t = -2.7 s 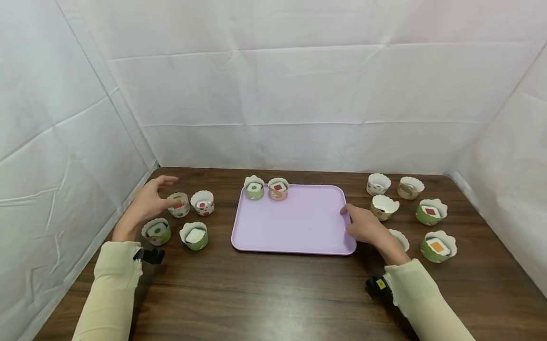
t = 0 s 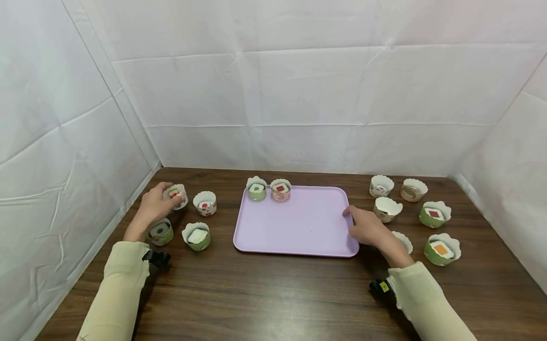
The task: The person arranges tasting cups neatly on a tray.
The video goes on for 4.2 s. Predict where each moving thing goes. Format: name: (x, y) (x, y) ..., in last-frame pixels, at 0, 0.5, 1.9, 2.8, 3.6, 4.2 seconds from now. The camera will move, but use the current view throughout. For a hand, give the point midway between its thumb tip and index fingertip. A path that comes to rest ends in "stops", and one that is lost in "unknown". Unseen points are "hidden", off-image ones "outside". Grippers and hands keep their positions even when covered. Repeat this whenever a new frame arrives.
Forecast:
white floral cup with red, yellow and green sushi: (176, 197) (172, 189) (204, 183) (251, 176) (293, 178) (306, 179)
left hand: (184, 189) (181, 180) (212, 177) (259, 170) (299, 174) (312, 177)

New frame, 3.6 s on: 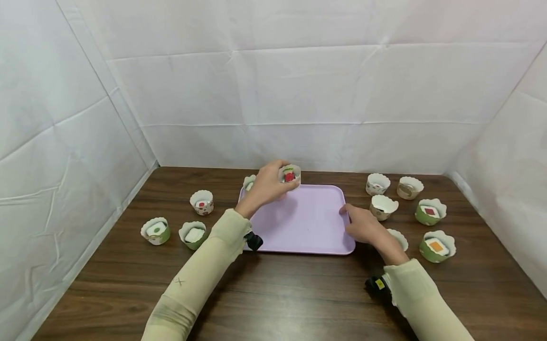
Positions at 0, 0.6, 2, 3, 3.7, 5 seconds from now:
white floral cup with red, yellow and green sushi: (290, 176) (302, 177) (304, 189) stops
left hand: (296, 172) (308, 176) (306, 187) (307, 182) (279, 193) (218, 190)

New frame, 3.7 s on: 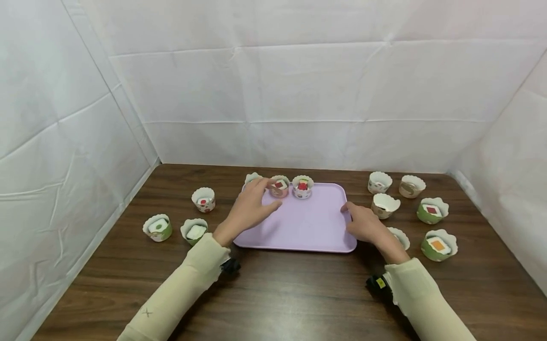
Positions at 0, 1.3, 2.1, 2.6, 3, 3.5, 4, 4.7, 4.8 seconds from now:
white floral cup with red-centered sushi: (203, 200) (203, 200) (203, 200) (204, 199) (205, 199) (205, 198) (204, 195) (212, 191) (215, 191)
left hand: (281, 191) (219, 187) (212, 193) (213, 194) (212, 193) (211, 192) (212, 188) (221, 186) (224, 186)

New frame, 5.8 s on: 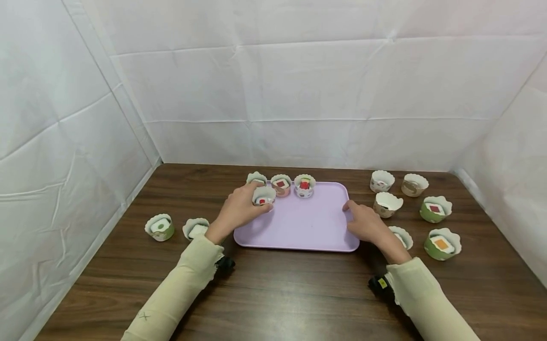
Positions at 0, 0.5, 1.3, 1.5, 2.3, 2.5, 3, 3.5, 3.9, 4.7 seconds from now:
white floral cup with red-centered sushi: (264, 198) (289, 204) (323, 199) (329, 195) (333, 191) (334, 191) (333, 188) stops
left hand: (271, 194) (294, 199) (327, 195) (333, 191) (335, 187) (333, 186) (333, 183) (333, 184) (334, 184) (319, 189)

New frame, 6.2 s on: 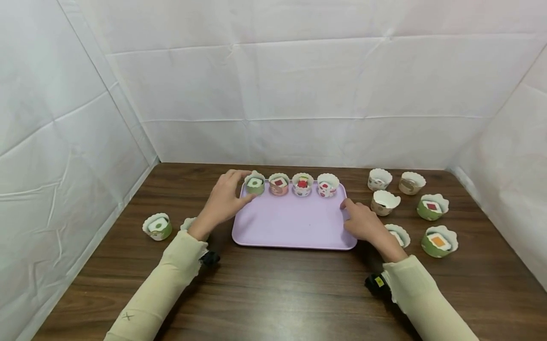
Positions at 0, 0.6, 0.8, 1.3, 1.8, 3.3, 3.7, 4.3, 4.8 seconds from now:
green cup with green-centered sushi: (157, 226) (157, 226) (157, 226) (157, 226) (159, 227) (162, 213) (170, 200) (187, 192) (212, 192)
left hand: (257, 183) (215, 183) (203, 187) (187, 204) (180, 216) (176, 208) (183, 195) (196, 186) (220, 188)

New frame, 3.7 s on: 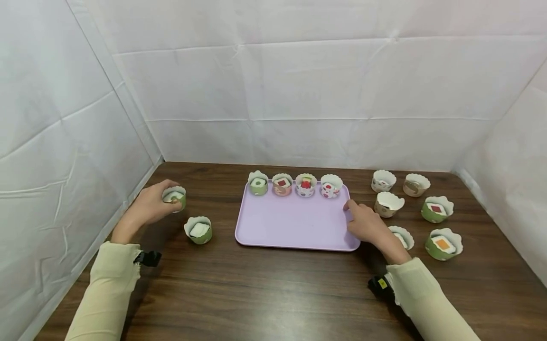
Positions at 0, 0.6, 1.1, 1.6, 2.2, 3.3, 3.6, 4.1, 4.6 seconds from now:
green cup with green-centered sushi: (174, 199) (191, 191) (216, 192) (242, 194) (255, 200) stops
left hand: (187, 195) (200, 186) (224, 188) (249, 191) (262, 196) (263, 200) (263, 199) (262, 198) (258, 194)

